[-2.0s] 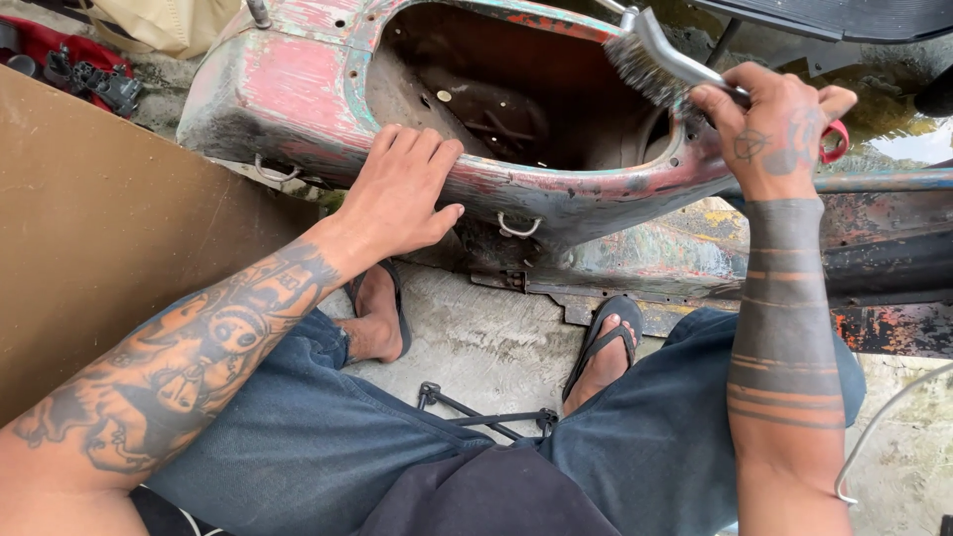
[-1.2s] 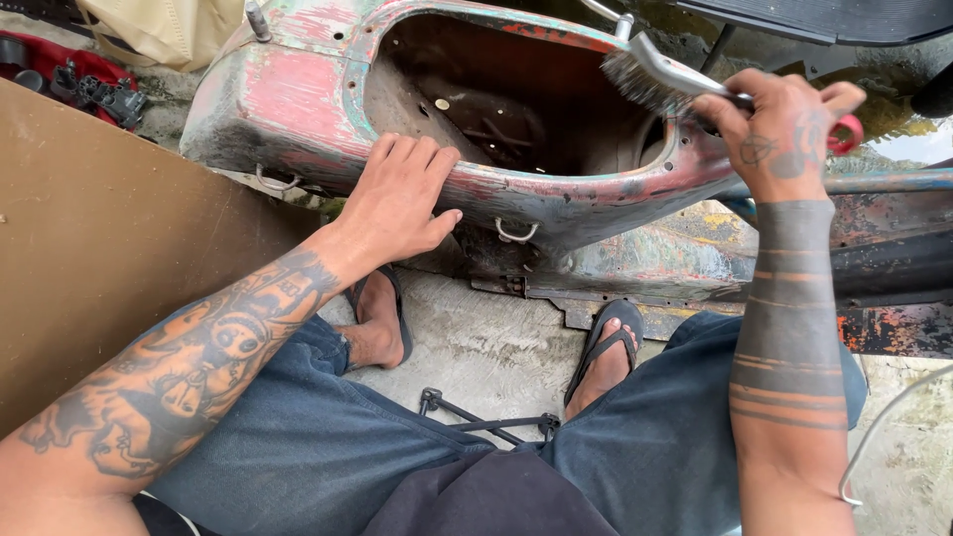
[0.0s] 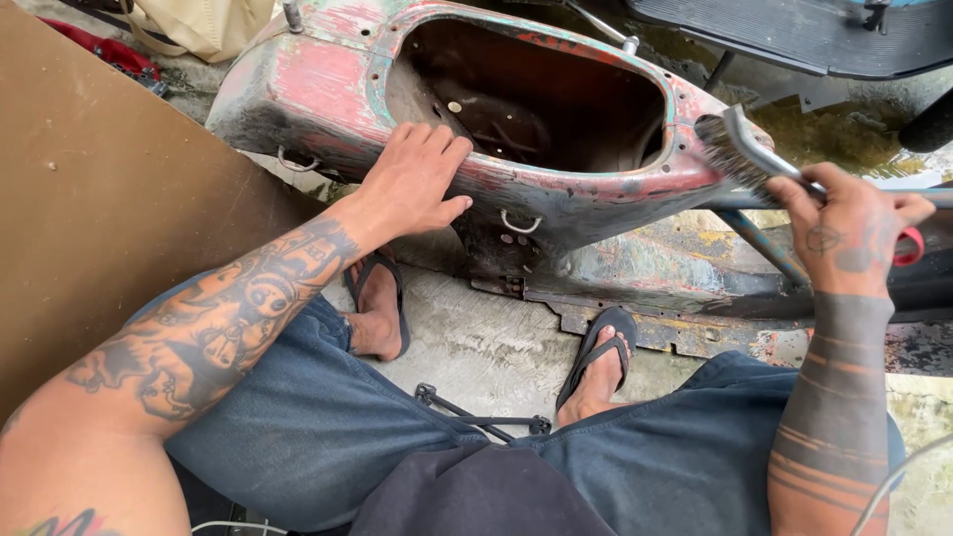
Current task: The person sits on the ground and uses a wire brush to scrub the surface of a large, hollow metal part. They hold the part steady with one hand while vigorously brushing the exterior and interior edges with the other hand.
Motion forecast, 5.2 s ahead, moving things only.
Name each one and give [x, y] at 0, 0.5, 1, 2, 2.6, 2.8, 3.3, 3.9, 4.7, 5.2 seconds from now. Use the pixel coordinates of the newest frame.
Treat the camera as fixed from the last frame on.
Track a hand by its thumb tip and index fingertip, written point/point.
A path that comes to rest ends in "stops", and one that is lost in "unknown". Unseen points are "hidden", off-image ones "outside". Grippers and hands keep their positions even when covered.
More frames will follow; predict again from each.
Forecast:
wire brush with red handle: [797, 179] [751, 203] [654, 254] [538, 321] [544, 323] [547, 304] [568, 298] [579, 291] [576, 292] [577, 303]
right hand: [766, 180]/[797, 184] [737, 203]/[746, 216] [649, 249]/[643, 258] [544, 312]/[541, 314] [547, 312]/[544, 313] [553, 285]/[554, 289] [569, 282]/[567, 289] [578, 273]/[584, 293] [572, 276]/[579, 292] [574, 286]/[576, 302]

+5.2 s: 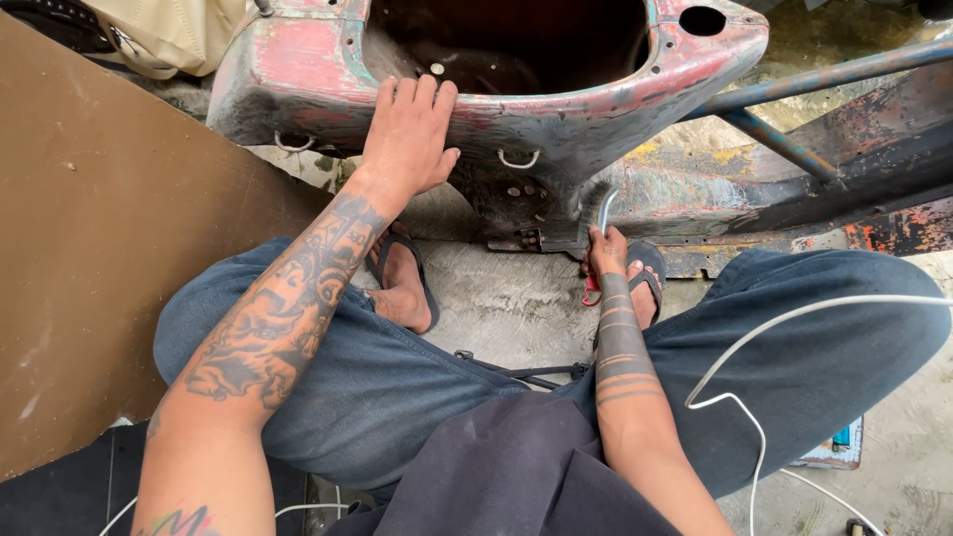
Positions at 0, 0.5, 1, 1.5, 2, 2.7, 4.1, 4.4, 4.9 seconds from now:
wire brush with red handle: [599, 241] [598, 234] [600, 236] [594, 225] [596, 232] [599, 217] [597, 234] [596, 217] [594, 229]
right hand: [593, 225]/[597, 240] [590, 214]/[601, 228] [595, 220]/[602, 236] [590, 206]/[593, 217] [590, 212]/[592, 224] [596, 196]/[599, 210] [587, 219]/[588, 229] [597, 196]/[599, 207] [587, 211]/[587, 222]

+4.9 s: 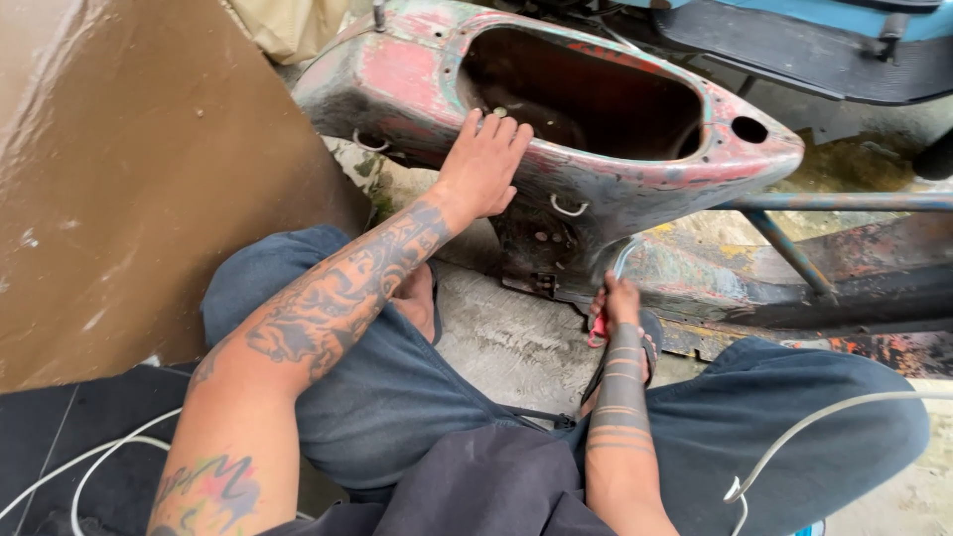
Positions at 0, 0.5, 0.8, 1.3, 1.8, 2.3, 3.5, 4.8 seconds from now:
right hand: [608, 271]/[605, 280] [606, 285]/[601, 295] [617, 260]/[612, 269] [607, 272]/[603, 280] [602, 281]/[598, 292] [607, 288]/[605, 300] [607, 278]/[612, 292] [603, 278]/[601, 285]

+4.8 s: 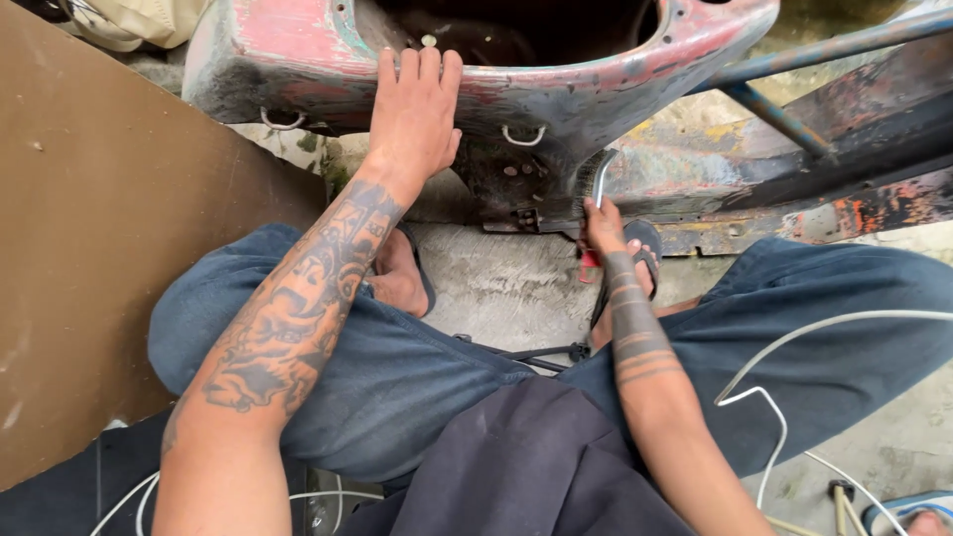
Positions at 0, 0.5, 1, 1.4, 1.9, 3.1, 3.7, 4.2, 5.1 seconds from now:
wire brush with red handle: [596, 211] [600, 213] [574, 271] [541, 238] [542, 277] [585, 262] [568, 259] [537, 272] [492, 286]
left hand: [457, 126]/[446, 51] [455, 131]/[449, 55] [459, 121]/[450, 51] [460, 116]/[450, 51] [457, 118]/[449, 52] [461, 123]/[455, 36] [463, 120]/[457, 34] [460, 120]/[453, 42] [456, 118]/[446, 53]
right hand: [588, 198]/[587, 207] [592, 199]/[598, 210] [568, 262]/[578, 277] [542, 249]/[539, 235] [543, 281]/[537, 280] [588, 262]/[584, 243] [568, 262]/[564, 246] [541, 273]/[533, 254] [499, 284]/[492, 267]

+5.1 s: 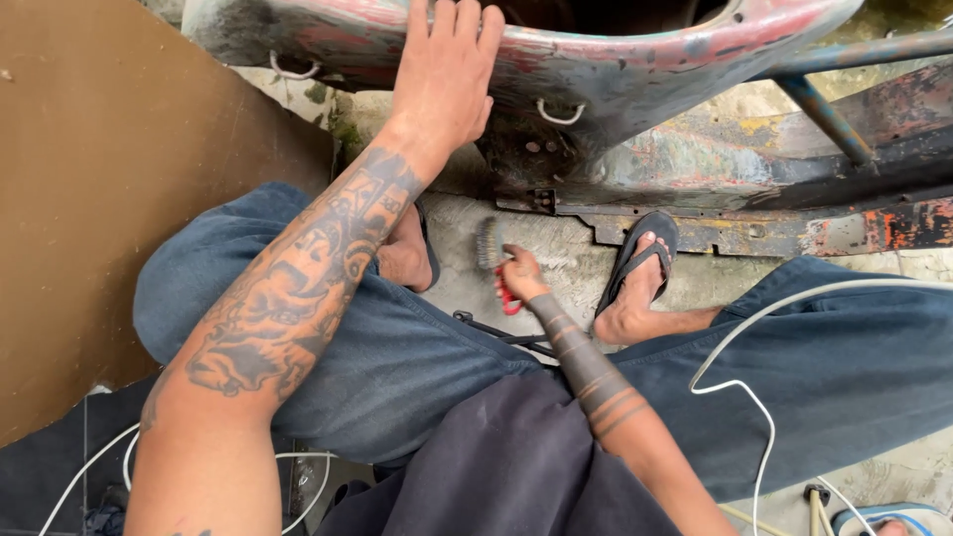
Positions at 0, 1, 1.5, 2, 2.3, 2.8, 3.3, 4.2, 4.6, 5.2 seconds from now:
wire brush with red handle: [500, 265] [557, 211] [537, 213] [498, 200] [473, 156] [502, 176] [545, 239] [582, 206] [631, 260] [628, 231]
left hand: [487, 82]/[486, 6] [494, 88]/[490, 6] [492, 89]/[491, 5] [455, 75]/[439, 6] [457, 80]/[445, 1] [460, 80]/[442, 11] [456, 81]/[443, 1] [449, 82]/outside [453, 98]/[439, 11] [450, 104]/[434, 2]
right hand: [508, 264]/[502, 245] [551, 225]/[561, 201] [540, 226]/[544, 200] [502, 213]/[498, 185] [480, 167]/[464, 144] [511, 194]/[507, 166] [552, 244]/[547, 231] [585, 223]/[586, 199] [641, 257]/[634, 249] [628, 235]/[622, 219]

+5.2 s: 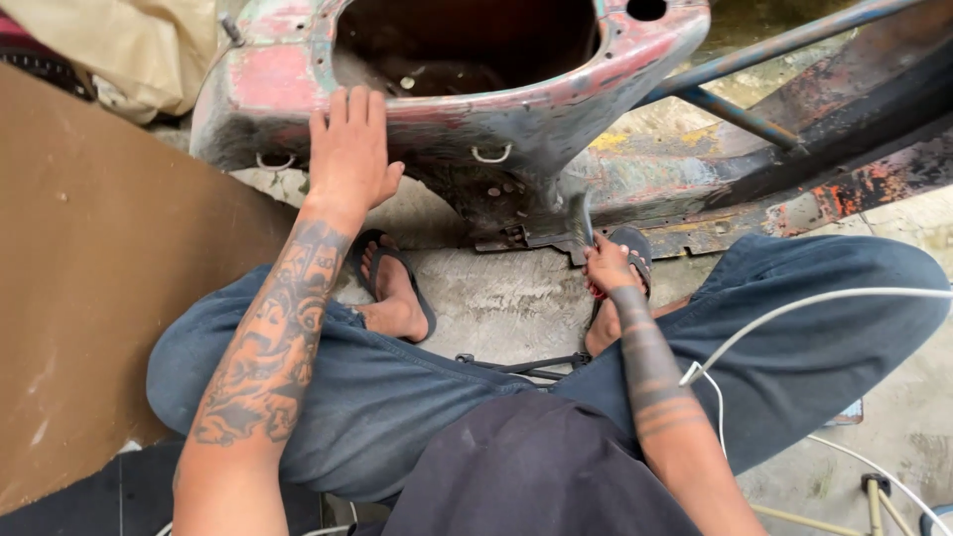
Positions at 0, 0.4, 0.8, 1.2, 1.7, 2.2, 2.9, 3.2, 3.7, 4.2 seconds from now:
wire brush with red handle: [591, 244] [588, 245] [581, 233] [583, 211] [583, 211] [661, 202] outside outside outside outside
left hand: [401, 163]/[373, 91] [402, 171]/[377, 95] [405, 176]/[378, 95] [398, 163]/[389, 93] [419, 161]/[413, 100] [417, 153]/[408, 103] [434, 146]/[441, 74] [439, 146]/[436, 85] [414, 134]/[413, 96] [408, 139]/[404, 99]
right hand: [591, 247]/[584, 235] [584, 247]/[583, 233] [577, 242]/[583, 223] [575, 221]/[585, 199] [575, 221]/[587, 200] [655, 201]/[649, 204] outside outside outside/[769, 3] outside/[685, 15]

